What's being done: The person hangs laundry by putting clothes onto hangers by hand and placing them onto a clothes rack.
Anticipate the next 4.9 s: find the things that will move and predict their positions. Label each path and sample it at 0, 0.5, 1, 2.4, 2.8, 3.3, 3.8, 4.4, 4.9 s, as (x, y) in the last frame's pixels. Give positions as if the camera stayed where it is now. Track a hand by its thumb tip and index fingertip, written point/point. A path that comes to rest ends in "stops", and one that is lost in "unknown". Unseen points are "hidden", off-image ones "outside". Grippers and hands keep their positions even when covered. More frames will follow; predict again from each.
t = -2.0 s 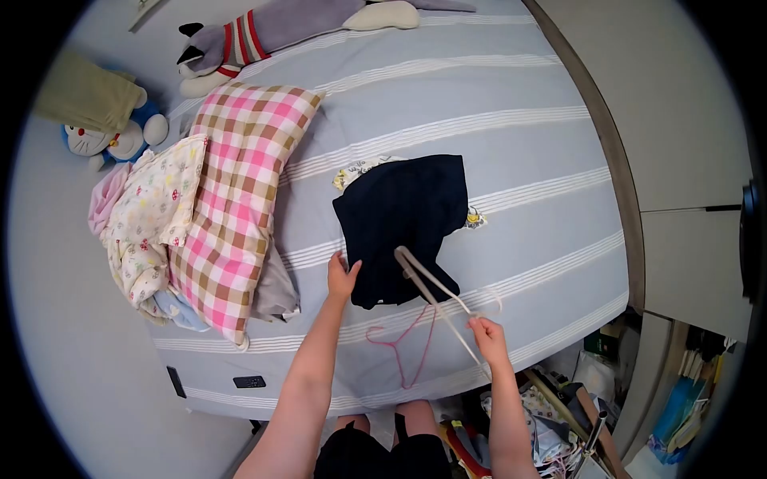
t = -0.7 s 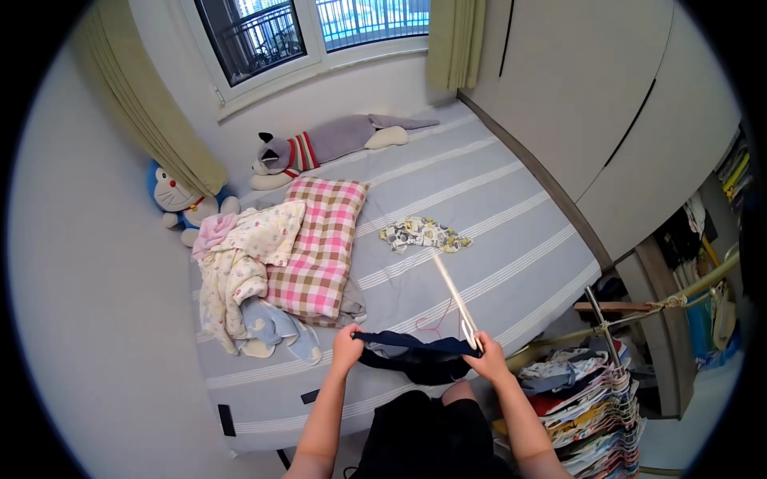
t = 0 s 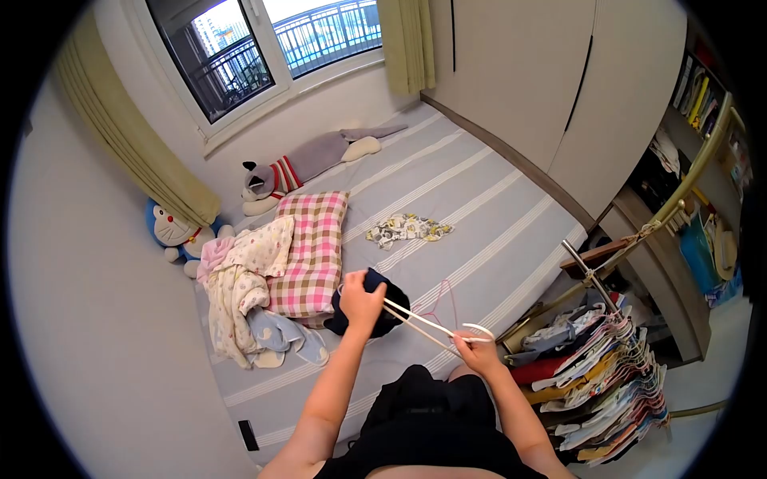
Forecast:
navy blue shirt: (381, 304) (421, 306) (411, 312) (414, 330) (462, 329) (529, 357) (553, 330) (547, 334) (548, 337)
white plastic hanger: (434, 328) (464, 313) (490, 283) (450, 317) (517, 313) (570, 338) (594, 315) (578, 324) (586, 319)
left hand: (380, 284)/(366, 273) (441, 321)/(441, 296) (424, 294)/(423, 287) (381, 307)/(380, 303) (416, 291)/(411, 288) (531, 317)/(528, 301) (576, 339)/(576, 317) (540, 330)/(542, 321) (428, 338)/(427, 333)
right hand: (454, 340)/(453, 337) (462, 310)/(465, 315) (460, 312)/(471, 297) (462, 328)/(466, 327) (521, 333)/(517, 343) (563, 343)/(557, 337) (588, 316)/(584, 311) (574, 324)/(576, 322) (480, 314)/(478, 312)

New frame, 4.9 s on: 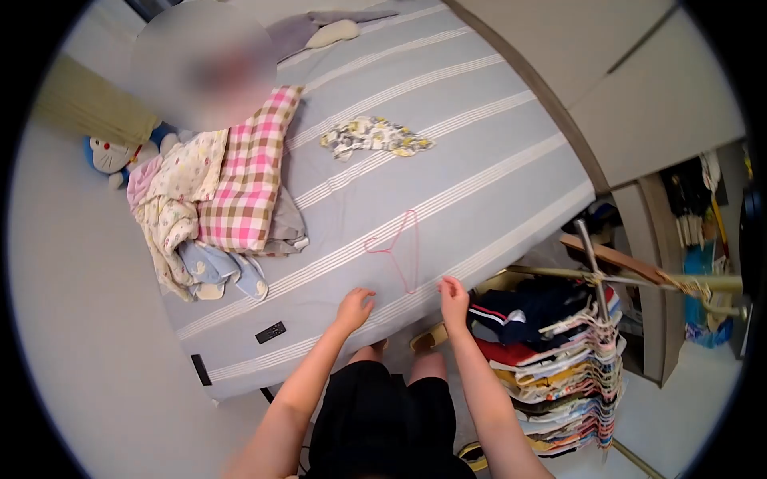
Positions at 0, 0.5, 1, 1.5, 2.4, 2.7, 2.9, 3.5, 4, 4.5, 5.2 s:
pink wire hanger: (401, 249) (395, 239) (345, 154) (356, 196) (363, 298) (424, 357) (460, 383) (543, 382) (529, 397) (528, 386) (507, 432)
white, grey and yellow patterned garment: (374, 137) (374, 137) (370, 138) (382, 170) (385, 287) (432, 337) (450, 367) (489, 357) (483, 376) (488, 353) (450, 356)
left hand: (371, 302)/(372, 294) (329, 274)/(328, 267) (347, 247)/(327, 230) (342, 241)/(327, 231) (339, 293)/(357, 285) (414, 362)/(428, 332) (479, 403)/(488, 375) (455, 352)/(455, 349) (501, 403)/(510, 382) (467, 347)/(462, 352) (473, 362)/(471, 344)
right hand: (444, 283)/(443, 278) (388, 252)/(390, 250) (358, 147)/(355, 143) (366, 196)/(367, 199) (386, 317)/(378, 311) (459, 349)/(454, 345) (479, 381)/(475, 377) (556, 385)/(554, 383) (535, 405)/(535, 395) (552, 386)/(554, 377) (524, 429)/(526, 418)

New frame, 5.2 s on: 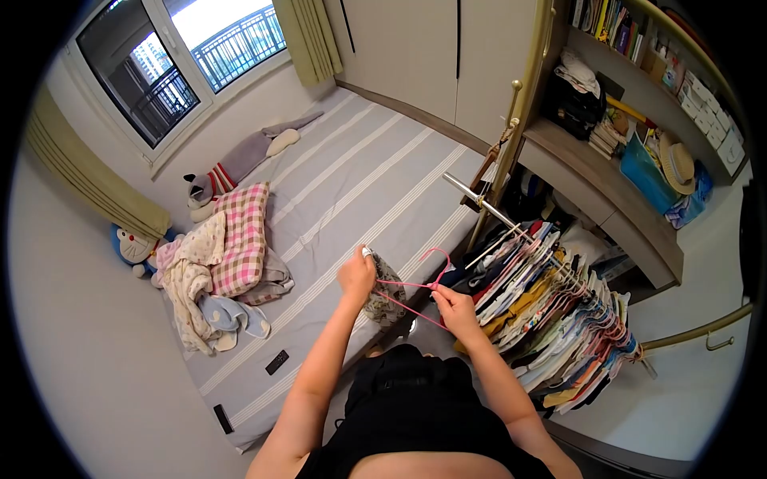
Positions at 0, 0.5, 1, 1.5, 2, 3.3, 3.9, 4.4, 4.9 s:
pink wire hanger: (415, 297) (407, 285) (431, 264) (414, 243) (385, 268) (449, 252) (480, 223) (489, 226) hidden
white, grey and yellow patterned garment: (383, 292) (382, 300) (415, 291) (392, 295) (393, 293) (430, 282) (463, 230) (473, 232) (481, 238)
left hand: (367, 255)/(363, 247) (383, 266)/(376, 258) (420, 282)/(405, 272) (386, 252)/(383, 255) (364, 273)/(360, 268) (432, 262)/(432, 254) (452, 247)/(456, 242) (466, 242)/(469, 240) (511, 242)/(506, 232)
right hand: (434, 295)/(434, 289) (416, 289)/(415, 286) (444, 270)/(448, 263) (409, 305)/(417, 296) (432, 318)/(427, 308) (438, 265)/(438, 259) (469, 235)/(474, 231) (493, 273)/(499, 275) (575, 288)/(567, 293)

